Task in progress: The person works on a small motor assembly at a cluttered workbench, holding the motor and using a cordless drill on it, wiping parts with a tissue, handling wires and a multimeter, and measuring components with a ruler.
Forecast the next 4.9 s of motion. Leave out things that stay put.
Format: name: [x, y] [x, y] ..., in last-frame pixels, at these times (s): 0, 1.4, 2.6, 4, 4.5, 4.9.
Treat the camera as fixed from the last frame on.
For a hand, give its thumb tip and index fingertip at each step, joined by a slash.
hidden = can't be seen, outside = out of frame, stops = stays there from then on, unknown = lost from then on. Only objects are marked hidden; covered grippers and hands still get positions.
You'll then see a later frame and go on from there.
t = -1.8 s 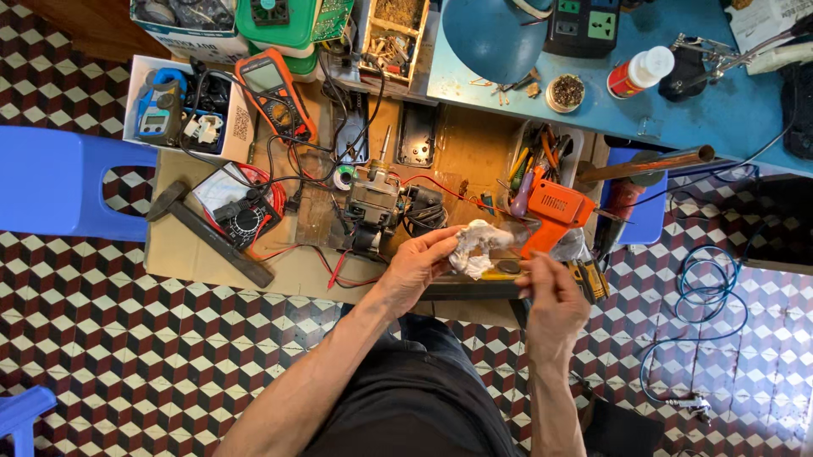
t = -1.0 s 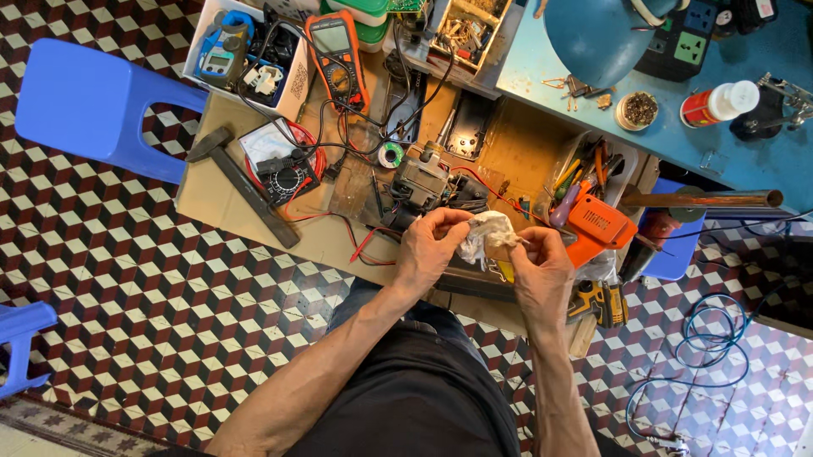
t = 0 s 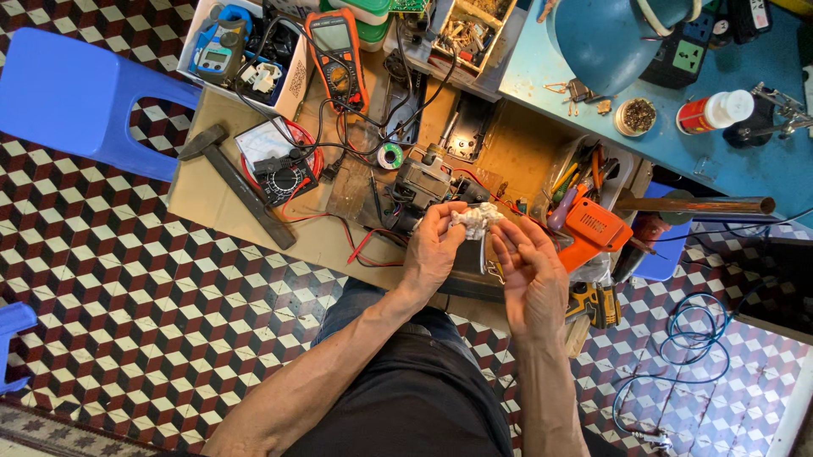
crumpled white tissue: [475, 220] [500, 257] [390, 239] [375, 222] [378, 207] [381, 191]
motor assembly on a black stand with yellow panel: [445, 190] [445, 190] [445, 190] [445, 190] [446, 220] [453, 212]
left hand: [460, 225]/[463, 207] [499, 257]/[510, 236] [364, 252]/[376, 228] [382, 218]/[380, 217] [386, 152]/[398, 156] [413, 162]/[404, 183]
right hand: [528, 243]/[523, 219] [521, 254]/[513, 245] [406, 237]/[406, 236] [427, 237]/[428, 233] [451, 272]/[486, 266] [443, 236]/[499, 224]

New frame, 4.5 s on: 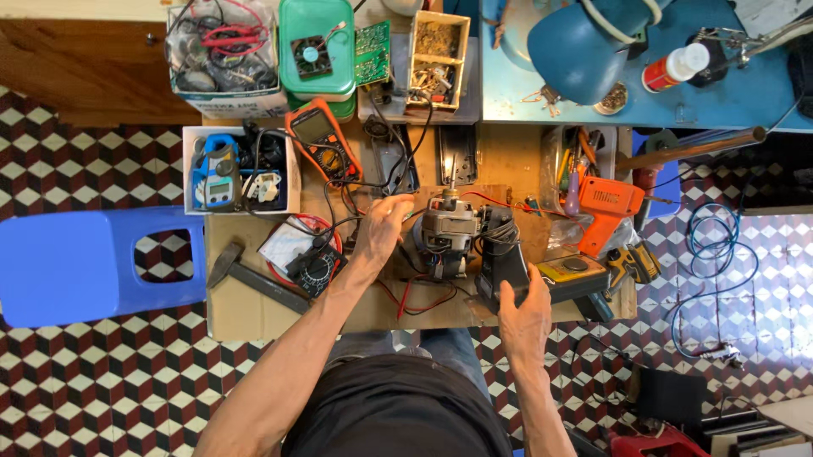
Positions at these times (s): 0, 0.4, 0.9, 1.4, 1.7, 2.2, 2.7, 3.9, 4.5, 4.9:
crumpled white tissue: [418, 254] [422, 241] [429, 220] [428, 245] [428, 249] [435, 252] [424, 251] [421, 235] [392, 250] [428, 202]
motor assembly on a black stand with yellow panel: [483, 241] [485, 230] [519, 250] [522, 262] [517, 260] [514, 263] [511, 257] [498, 233] [490, 233] [493, 240]
left hand: [406, 203]/[415, 201] [431, 201]/[426, 221] [464, 213]/[451, 215] [465, 267]/[447, 216] [469, 298]/[448, 217] [470, 301]/[456, 219] [460, 291]/[439, 218] [450, 261]/[431, 206] [409, 259]/[383, 222] [433, 214]/[425, 190]
right hand: [505, 285]/[533, 266] [479, 254]/[525, 223] [505, 292]/[539, 249] [510, 297]/[546, 257] [509, 296]/[545, 256] [503, 300]/[538, 261] [505, 293]/[541, 255] [492, 253]/[528, 218] [480, 259]/[525, 212] [491, 264]/[542, 229]

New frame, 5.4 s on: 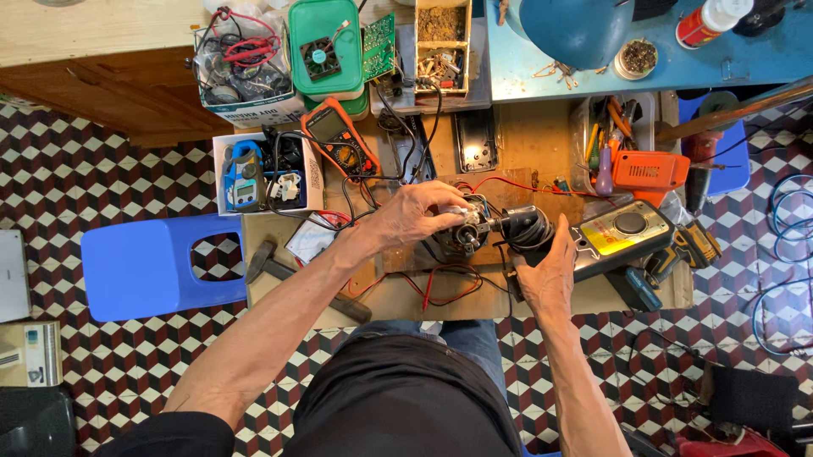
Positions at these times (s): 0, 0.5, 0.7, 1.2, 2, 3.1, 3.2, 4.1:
crumpled white tissue: [453, 211] [457, 206] [458, 202] [459, 190] [457, 170] [443, 196] [445, 196] [459, 249]
motor assembly on a black stand with yellow panel: [511, 227] [513, 225] [510, 220] [512, 213] stops
left hand: [459, 219]/[467, 207] [466, 219]/[482, 203] [460, 213]/[468, 203] [464, 198]/[467, 191] [460, 161]/[458, 162] [449, 198]/[438, 203] [450, 196]/[438, 202] [459, 236]/[484, 238]
right hand: [511, 252]/[566, 214] [510, 251]/[568, 214] [510, 249]/[563, 206] [511, 244]/[563, 201] [513, 232]/[567, 191] [514, 232]/[564, 195] [513, 234]/[564, 195] [517, 264]/[510, 250]

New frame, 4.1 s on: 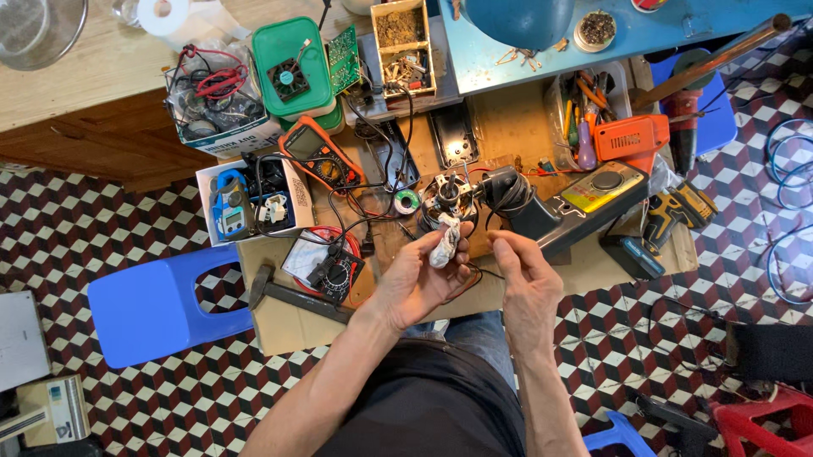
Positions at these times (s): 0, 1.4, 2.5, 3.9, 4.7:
crumpled white tissue: [445, 241] [474, 243] [458, 223] [473, 167] [507, 249]
motor assembly on a black stand with yellow panel: [498, 192] [498, 192] [498, 190] [467, 192] [499, 189]
left hand: [442, 228]/[468, 226] [461, 266]/[452, 235] [461, 217]/[438, 169] [467, 226]/[438, 163] [492, 258]/[505, 253]
right hand: [503, 247]/[495, 234] [491, 228]/[488, 219] [465, 207]/[472, 201] [482, 165]/[484, 161] [501, 274]/[511, 267]

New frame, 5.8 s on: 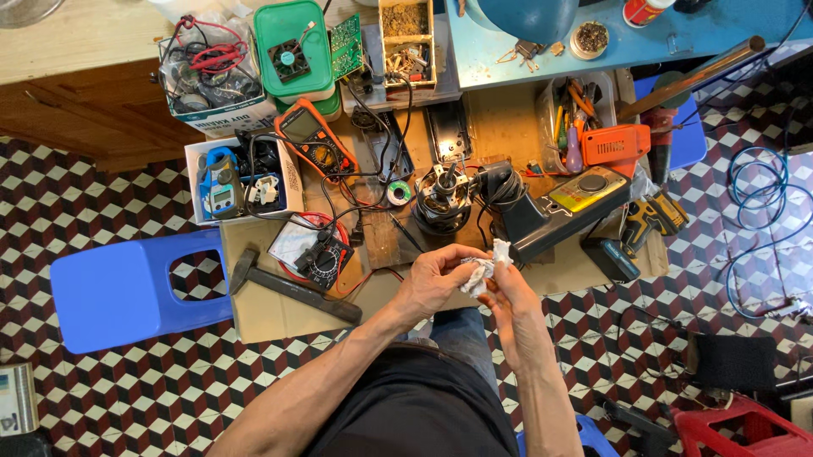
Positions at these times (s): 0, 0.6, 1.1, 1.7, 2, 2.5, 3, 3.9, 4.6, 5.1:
crumpled white tissue: [484, 269] [488, 269] [475, 258] [517, 271] [574, 215] [549, 118] [468, 117] [444, 134] stops
motor assembly on a black stand with yellow panel: [492, 187] [492, 187] [492, 187] [492, 187] [492, 187] [492, 187] [492, 187] [488, 180] [446, 178] [446, 178]
left hand: [478, 265]/[488, 257] [476, 266]/[492, 261] [468, 258]/[471, 259] [422, 244]/[427, 242] [414, 232]/[398, 217] [406, 239]/[386, 232] [401, 289]/[385, 292] [530, 213]/[535, 214] [702, 152]/[720, 122] [658, 113]/outside
right hand: [506, 268]/[487, 257] [494, 279]/[496, 253] [473, 284]/[488, 246] [516, 276]/[514, 272] [565, 207]/[559, 202] [549, 117]/[544, 116] [470, 116]/[472, 116] [589, 165]/[591, 130] [605, 155]/[605, 134] [495, 113]/[495, 69]

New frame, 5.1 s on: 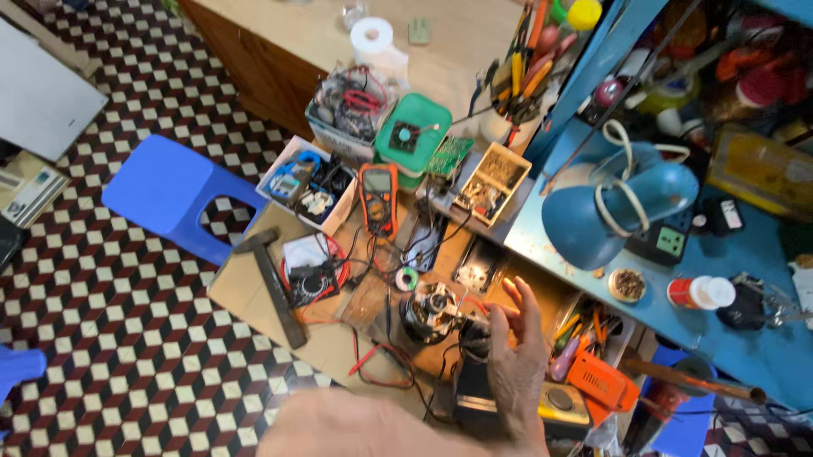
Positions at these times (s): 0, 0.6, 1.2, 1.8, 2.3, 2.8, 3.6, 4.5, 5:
left hand: outside/[472, 434] [457, 120]/[459, 106] [513, 112]/[483, 57] [553, 93]/[519, 37] [526, 84]/[532, 36] [514, 87]/[514, 14] [474, 81]/[493, 51] [462, 91]/[475, 85] [499, 55]/[514, 49]
right hand: [494, 308]/[519, 277] [481, 239]/[513, 215] [491, 260]/[517, 244] [464, 270]/[483, 248] [463, 265]/[481, 239] [455, 260]/[471, 236] [481, 156]/[502, 149] [525, 122]/[548, 121] [530, 125]/[531, 129]

